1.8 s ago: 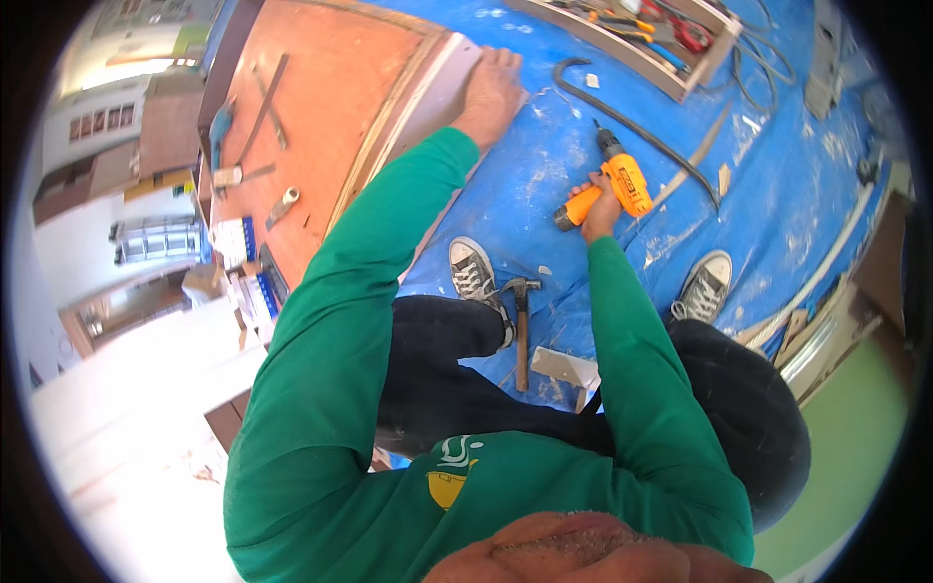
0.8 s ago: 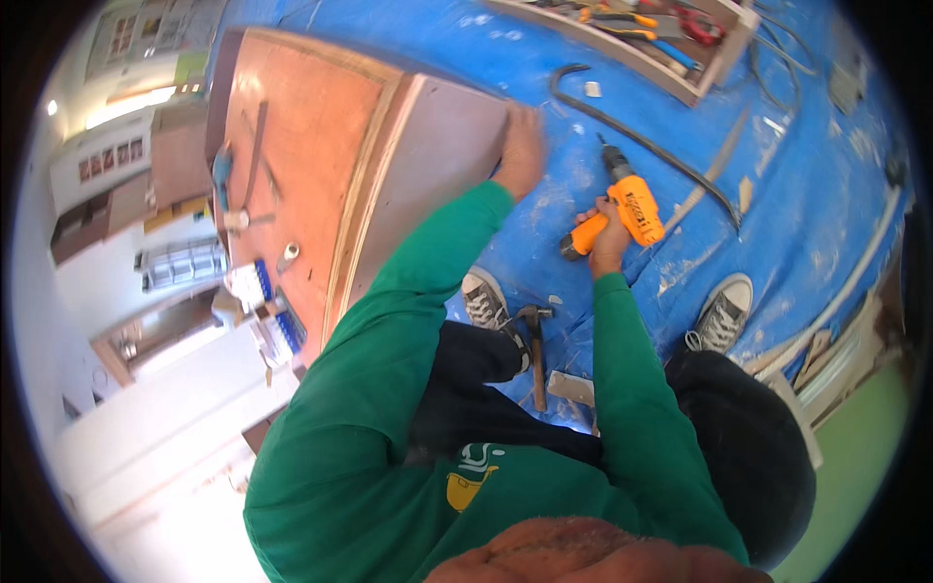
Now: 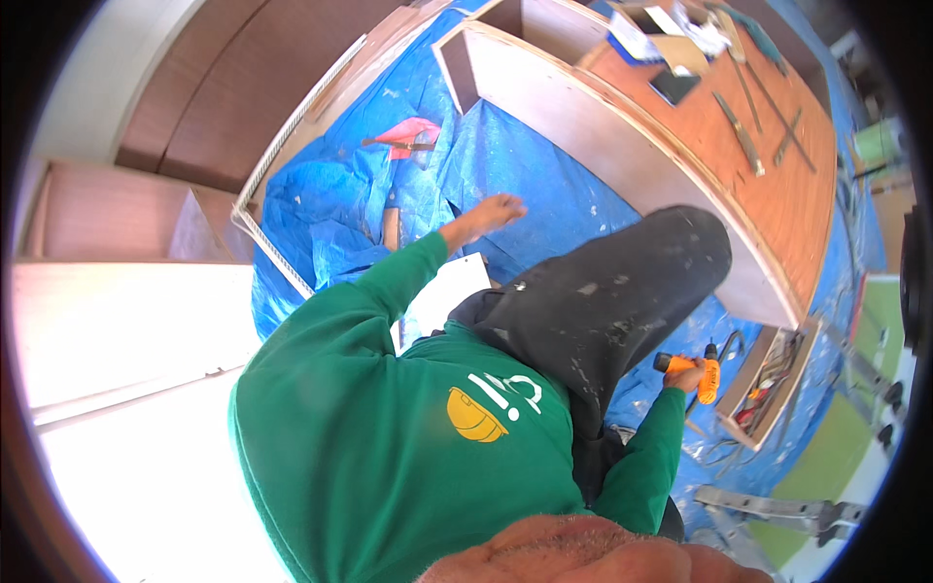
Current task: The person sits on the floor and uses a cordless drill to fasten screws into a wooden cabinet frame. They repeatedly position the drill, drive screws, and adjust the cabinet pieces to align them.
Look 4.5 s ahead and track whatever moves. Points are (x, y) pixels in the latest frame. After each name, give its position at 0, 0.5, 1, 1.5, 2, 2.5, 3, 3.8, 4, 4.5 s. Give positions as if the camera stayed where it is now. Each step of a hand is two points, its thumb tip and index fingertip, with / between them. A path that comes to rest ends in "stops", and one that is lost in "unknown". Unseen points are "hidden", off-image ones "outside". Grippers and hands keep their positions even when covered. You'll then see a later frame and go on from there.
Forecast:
yellow cordless drill: (707, 377) (711, 359) (645, 369) (637, 378) (628, 379) (632, 378) (631, 376) (635, 378) (648, 367) (661, 364)
left hand: (526, 211)/(520, 203) (523, 236)/(526, 229) (548, 187)/(549, 180) (633, 32)/(621, 21) (607, 16)/(599, 9) (601, 19)/(595, 18) (604, 17)/(595, 17) (728, 41)/(723, 54) (775, 163)/(769, 165) (695, 285)/(696, 281)
right hand: (698, 359)/(699, 361) (693, 328)/(686, 320) (641, 348)/(638, 348) (636, 360)/(632, 359) (627, 358)/(622, 355) (630, 358)/(626, 357) (630, 357)/(625, 356) (633, 355)/(630, 353) (644, 345)/(643, 343) (660, 342)/(659, 338)

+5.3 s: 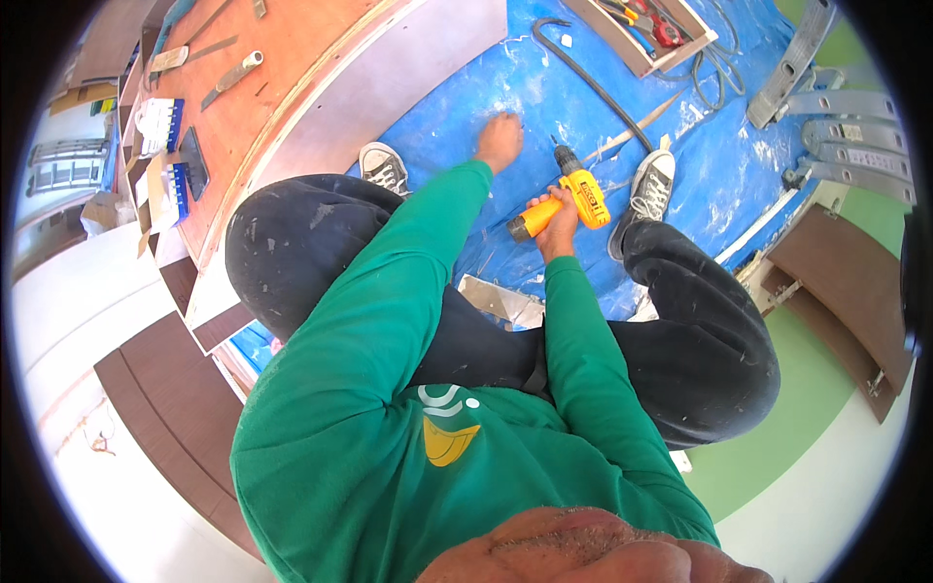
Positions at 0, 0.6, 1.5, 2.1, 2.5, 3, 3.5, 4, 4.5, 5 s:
yellow cordless drill: (585, 195) (539, 148) (505, 148) (501, 143) (502, 146) (500, 142) (492, 149) stops
small dark screw: hidden (474, 99) (457, 108) (451, 102) (448, 103) (451, 99) (447, 98) (445, 93) (439, 86) (440, 86)
left hand: (520, 131)/(516, 125) (467, 90)/(468, 88) (450, 100)/(457, 98) (443, 95)/(452, 95) (439, 95)/(447, 95) (444, 94)/(455, 95) (441, 92)/(452, 93) (441, 89)/(452, 91) (443, 88)/(460, 95) (483, 113)/(475, 130)
right hand: (555, 188)/(554, 189) (507, 152)/(507, 150) (476, 153)/(474, 154) (468, 151)/(467, 150) (469, 152)/(467, 152) (467, 150)/(468, 149) (457, 150)/(456, 150) stops

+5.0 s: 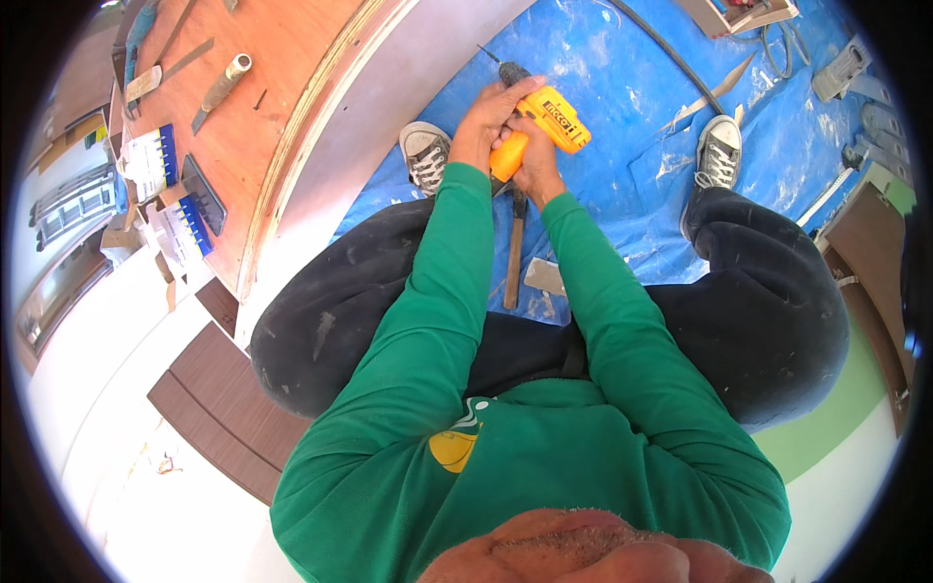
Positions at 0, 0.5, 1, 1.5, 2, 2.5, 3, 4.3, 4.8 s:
yellow cordless drill: (551, 117) (552, 115) (547, 107) (556, 102) (535, 138) (501, 164) (485, 148) (495, 211) (501, 208)
small dark screw: hidden hidden hidden hidden hidden hidden hidden (433, 157) (444, 139)
left hand: (539, 80)/(530, 97) (537, 78)/(527, 98) (529, 70)/(520, 91) (538, 82)/(533, 100) (404, 54)/(408, 43) (242, 84)/(232, 75) (258, 118)/(268, 114) (420, 154)/(428, 151) (435, 138)/(448, 132)
right hand: (510, 119)/(507, 120) (511, 116)/(508, 119) (507, 109)/(502, 109) (518, 113)/(512, 112) (498, 151)/(497, 149) (469, 189)/(469, 186) (486, 181)/(482, 166) (506, 201)/(492, 183) (515, 187)/(509, 176)

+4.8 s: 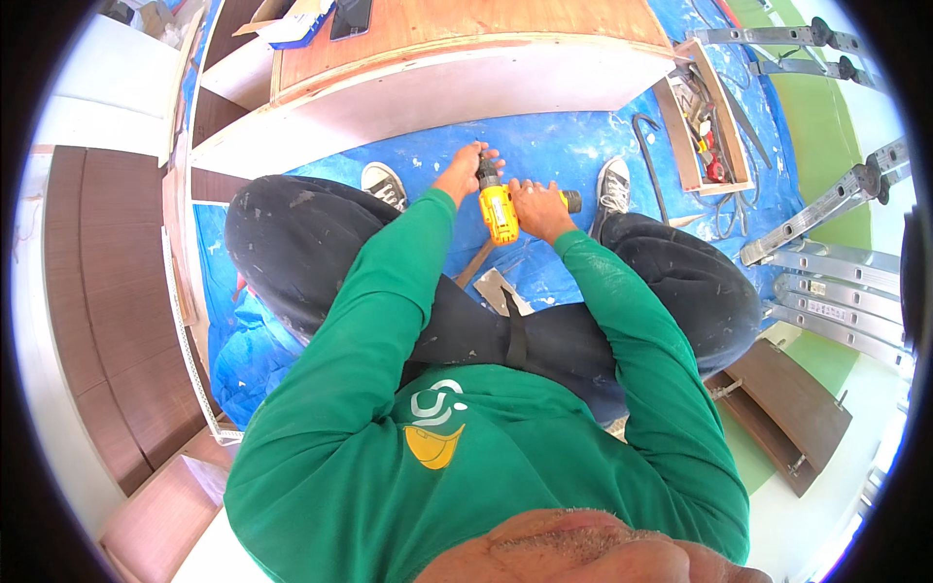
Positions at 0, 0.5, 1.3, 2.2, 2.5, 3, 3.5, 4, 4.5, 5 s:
yellow cordless drill: (499, 211) (501, 182) (498, 177) (495, 167) (494, 164) (496, 157) (526, 189) (534, 199) stops
small dark screw: (481, 149) (488, 135) (480, 125) (482, 124) (482, 123) (481, 119) hidden hidden hidden hidden
left hand: (477, 143)/(486, 146) (486, 132)/(495, 137) (475, 136)/(489, 147) (496, 168)/(498, 181) (497, 161)/(500, 174) (494, 150)/(504, 165) (418, 142)/(459, 124) (397, 125)/(420, 109) (375, 133)/(393, 111) (339, 149)/(358, 127)
right hand: (520, 202)/(521, 192) (522, 185)/(523, 174) (518, 177)/(517, 168) (516, 176)/(516, 168) (514, 172)/(515, 164) (515, 166)/(514, 157) (538, 209)/(549, 198) (545, 222)/(551, 210) (539, 225)/(548, 206) (556, 229)/(566, 200)

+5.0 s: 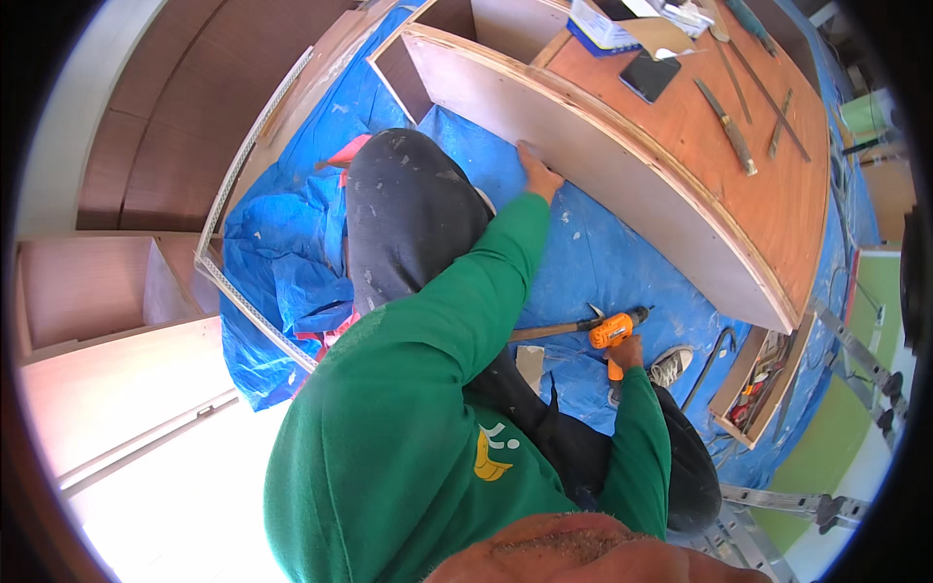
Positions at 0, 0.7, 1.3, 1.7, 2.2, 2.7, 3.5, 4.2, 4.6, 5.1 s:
left hand: (512, 141)/(539, 138) (495, 129)/(524, 130) (545, 159)/(580, 175) (517, 145)/(556, 159) stops
right hand: (605, 354)/(630, 339) (760, 362)/(778, 336) (750, 392)/(771, 363) (758, 390)/(777, 363) (761, 380)/(782, 350) stops

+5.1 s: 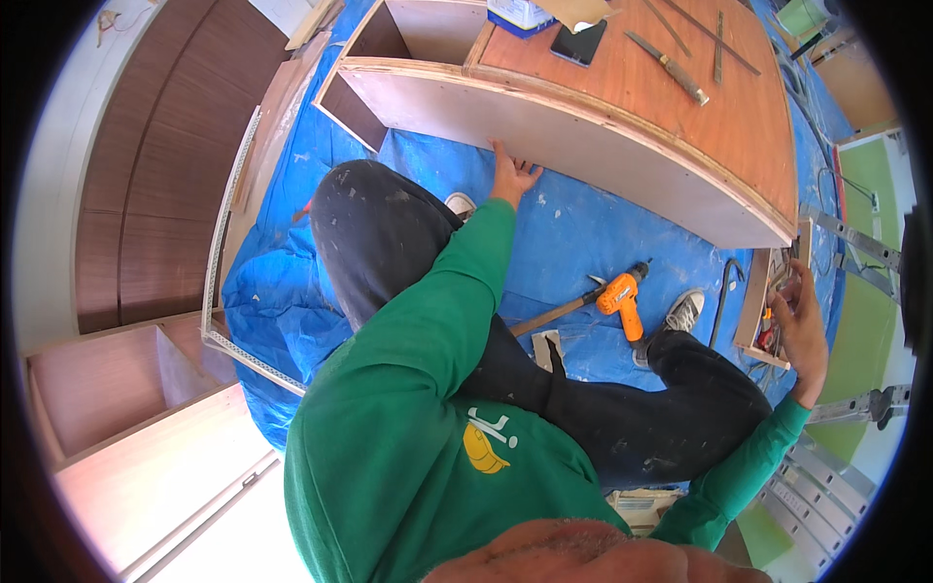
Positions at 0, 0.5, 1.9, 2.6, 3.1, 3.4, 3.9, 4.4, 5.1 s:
left hand: (486, 137)/(518, 143) (506, 150)/(539, 145) (532, 102)/(556, 70) (481, 88)/(471, 71) (482, 82)/(481, 68) (614, 132)/(609, 111) (699, 239)/(697, 204) (693, 252)/(685, 217) (683, 253)/(668, 219)
right hand: (776, 296)/(791, 260) (775, 303)/(790, 269) (610, 393)/(615, 365) (616, 376)/(615, 365) (664, 347)/(674, 329) (785, 316)/(776, 312) (773, 347)/(757, 340) (769, 343)/(758, 338) (747, 293)/(745, 297)

